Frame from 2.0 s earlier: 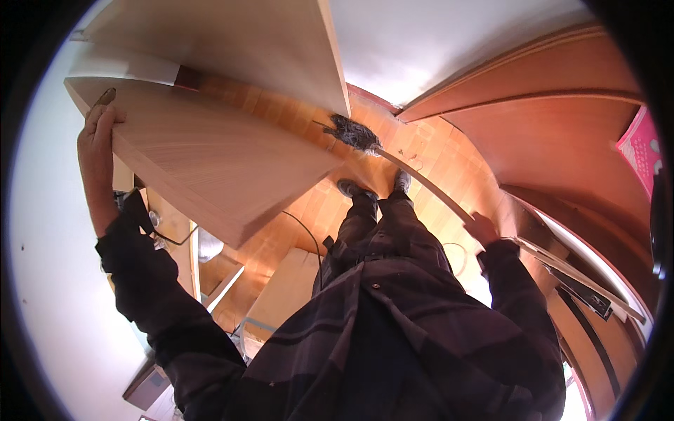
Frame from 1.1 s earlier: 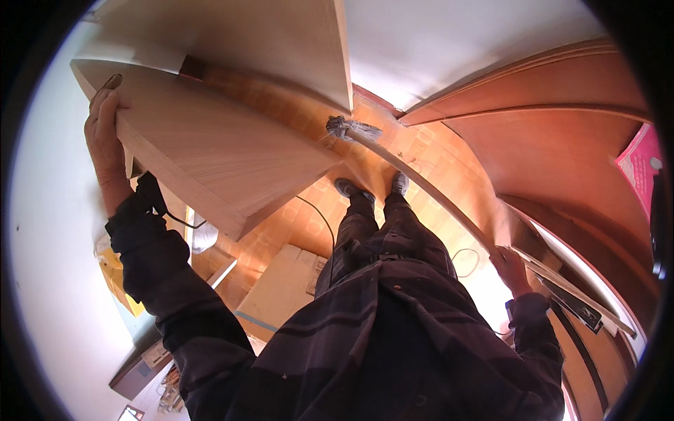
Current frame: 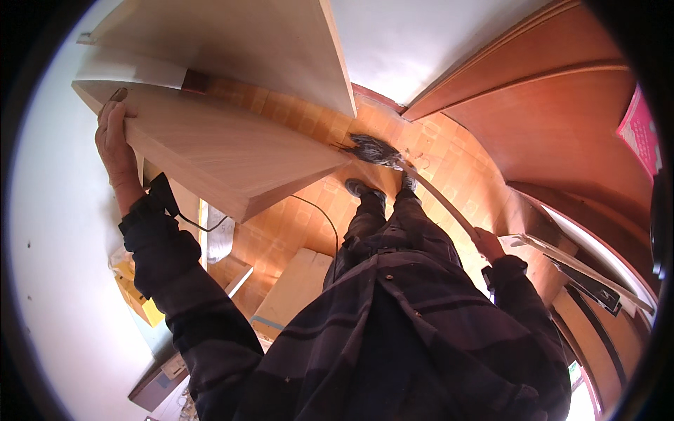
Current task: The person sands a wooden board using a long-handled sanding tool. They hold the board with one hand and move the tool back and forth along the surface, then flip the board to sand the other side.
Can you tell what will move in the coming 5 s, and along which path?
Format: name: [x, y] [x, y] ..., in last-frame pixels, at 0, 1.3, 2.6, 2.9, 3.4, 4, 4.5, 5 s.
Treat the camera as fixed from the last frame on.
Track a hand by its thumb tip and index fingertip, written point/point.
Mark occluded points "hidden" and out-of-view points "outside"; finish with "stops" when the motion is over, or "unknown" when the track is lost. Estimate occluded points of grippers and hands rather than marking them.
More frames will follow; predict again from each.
string mop with wooden handle: [430, 187] [345, 141] [413, 165] [462, 196] [451, 192] [381, 159] [357, 131] [242, 78]
plain wooden board: [216, 149] [203, 144] [222, 143] [226, 142] [226, 142] [205, 146] [179, 116] [152, 98]
left hand: [122, 112]/[127, 112] [124, 110]/[129, 118] [121, 109]/[134, 115] [123, 113]/[131, 110] [123, 108]/[130, 102] [130, 104]/[134, 113] [128, 116]/[137, 124] [129, 114]/[137, 124]
right hand: [473, 234]/[474, 238] [425, 203]/[430, 199] [482, 246]/[486, 254] [520, 293]/[524, 301] [523, 322]/[533, 320] [459, 233]/[470, 227] [473, 196]/[479, 192] [347, 109]/[353, 104]

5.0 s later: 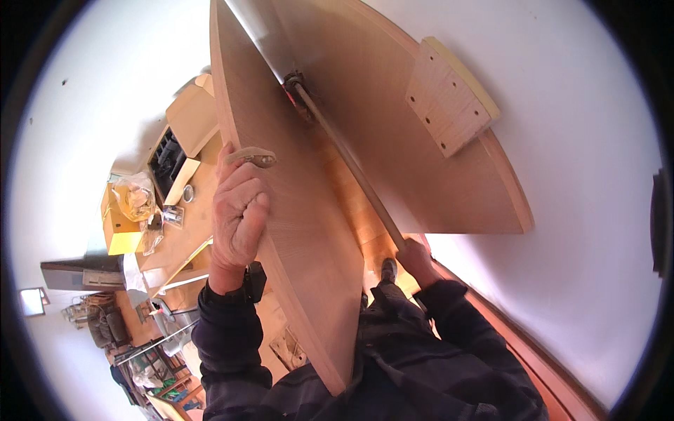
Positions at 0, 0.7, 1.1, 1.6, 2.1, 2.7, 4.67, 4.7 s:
string mop with wooden handle: [343, 153] [340, 162] [364, 193] [400, 286] [395, 301] [417, 342] [366, 245] [366, 244]
plain wooden board: [295, 200] [293, 197] [303, 225] [306, 258] [302, 253] [302, 238] [303, 263] [302, 263]
left hand: [266, 200]/[261, 201] [268, 197]/[263, 205] [267, 189]/[263, 200] [285, 187]/[277, 185] [265, 170]/[263, 169] [248, 144]/[257, 145] [256, 168]/[261, 169] [255, 169]/[261, 170]
right hand: [397, 252]/[404, 250] [365, 232]/[368, 225] [403, 288]/[411, 273] [440, 403]/[446, 395] [407, 348]/[409, 348] [414, 395]/[414, 398] [390, 317]/[393, 316] [388, 310]/[390, 308]

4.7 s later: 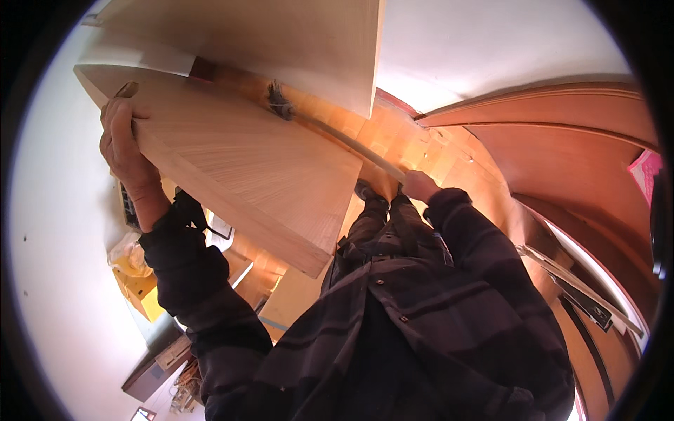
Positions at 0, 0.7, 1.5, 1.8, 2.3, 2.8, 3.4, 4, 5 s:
string mop with wooden handle: [339, 135] [458, 207] [507, 229] [516, 181] [494, 178] [467, 167] [464, 157] [567, 146] [567, 146]
plain wooden board: [237, 163] [241, 157] [237, 139] [229, 137] [221, 146] [180, 136] [186, 139] [203, 143] [183, 145]
left hand: [130, 111]/[135, 108] [126, 112]/[138, 112] [113, 102]/[131, 101] [126, 94]/[136, 83] [137, 97]/[146, 108] [142, 102]/[150, 107] [138, 106]/[147, 118] [129, 111]/[141, 120] [124, 111]/[138, 121]
right hand: [405, 184]/[407, 182] [501, 282]/[505, 283] [537, 264]/[537, 262] [541, 181]/[542, 183] [516, 172]/[517, 175] [486, 161]/[486, 160] [477, 145]/[479, 146] [355, 216]/[328, 147] [324, 246]/[248, 164]

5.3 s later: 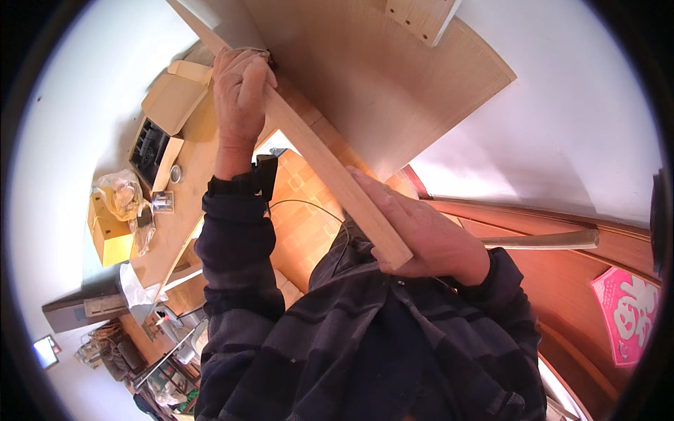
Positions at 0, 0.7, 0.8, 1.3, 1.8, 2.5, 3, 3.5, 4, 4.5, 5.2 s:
plain wooden board: [297, 135] [253, 104] [251, 95] [258, 103] [248, 97] [244, 88] [267, 106] [292, 129] [306, 137] [296, 161] [314, 162]
wooden board with screwed-on block: [374, 84] [374, 84] [374, 84] [335, 40] [340, 34] [325, 36] [328, 49] [323, 65] [307, 67] [301, 97] [297, 102]
left hand: [264, 69]/[262, 84] [275, 74]/[274, 79] [277, 75]/[275, 79] [273, 76]/[271, 81] [275, 77]/[274, 81] [274, 77]/[273, 82] [263, 84]/[263, 53] [256, 80]/[252, 25] [250, 83]/[263, 14] [253, 79]/[257, 21] [262, 92]/[265, 25]
right hand: [378, 255]/[357, 174] [482, 58]/[487, 34] [476, 60]/[480, 34] [466, 61]/[476, 31] [458, 21]/[470, 2] [438, 40]/[439, 2] [442, 107]/[452, 82] [406, 129]/[419, 106] [395, 147]/[402, 124] [376, 166]/[386, 134] [375, 176]/[382, 137]

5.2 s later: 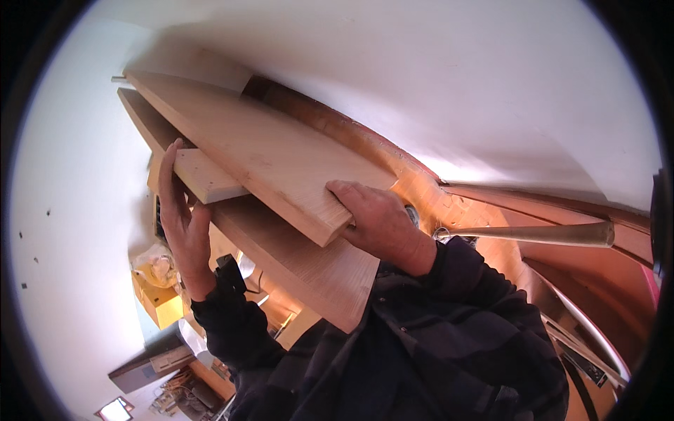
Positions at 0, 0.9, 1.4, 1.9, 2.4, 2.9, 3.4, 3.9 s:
plain wooden board: [269, 242] [245, 230] [257, 241] [254, 239] [246, 242] [248, 241] [251, 248] [262, 253]
wooden board with screwed-on block: [269, 153] [249, 162] [241, 166] [238, 161] [235, 165] [237, 159] [261, 173] [262, 170]
left hand: [202, 203]/[175, 144] [230, 191]/[174, 146] [221, 216]/[169, 156] [219, 218]/[168, 157] [212, 223]/[168, 162] [148, 178]/[172, 147] [156, 164]/[182, 161] [152, 164]/[177, 155]
right hand: [341, 222]/[331, 184] [340, 249]/[322, 174] [333, 264]/[296, 180] [330, 264]/[290, 184] [313, 275]/[280, 198] [303, 296]/[265, 207] [416, 209]/[418, 196] [374, 223]/[356, 191]

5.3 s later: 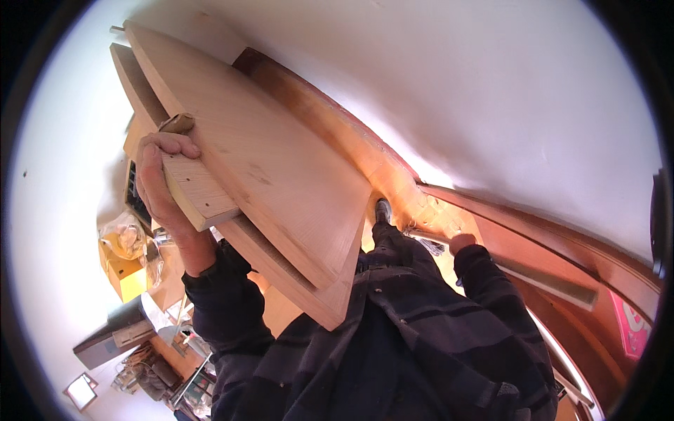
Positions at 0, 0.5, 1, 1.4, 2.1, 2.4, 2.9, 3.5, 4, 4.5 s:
string mop with wooden handle: [503, 268] [458, 275] [438, 248] [378, 169] [386, 170] [384, 166] [321, 104] [272, 92] [297, 100] [364, 143]
plain wooden board: [253, 247] [251, 242] [255, 233] [247, 247] [241, 240] [239, 236] [227, 234] [221, 233] [232, 236] [246, 238]
wooden board with screwed-on block: [263, 158] [256, 174] [261, 178] [258, 158] [235, 143] [231, 138] [208, 135] [188, 122] [203, 120] [250, 163]
left hand: [148, 153]/[177, 153] [155, 147]/[185, 151] [154, 144]/[184, 141] [146, 156]/[180, 152] [150, 159]/[182, 157] [148, 158]/[182, 156] [153, 152]/[192, 152] [154, 150]/[188, 159] [155, 152]/[192, 157] [153, 149]/[190, 151]
right hand: [453, 244]/[455, 245] [471, 324]/[472, 323] [467, 341]/[472, 337] [443, 241]/[447, 237] [463, 251]/[468, 254] [473, 264]/[477, 264] [429, 210]/[435, 210] [315, 128]/[318, 130] [345, 146]/[348, 135] [427, 218]/[431, 202]

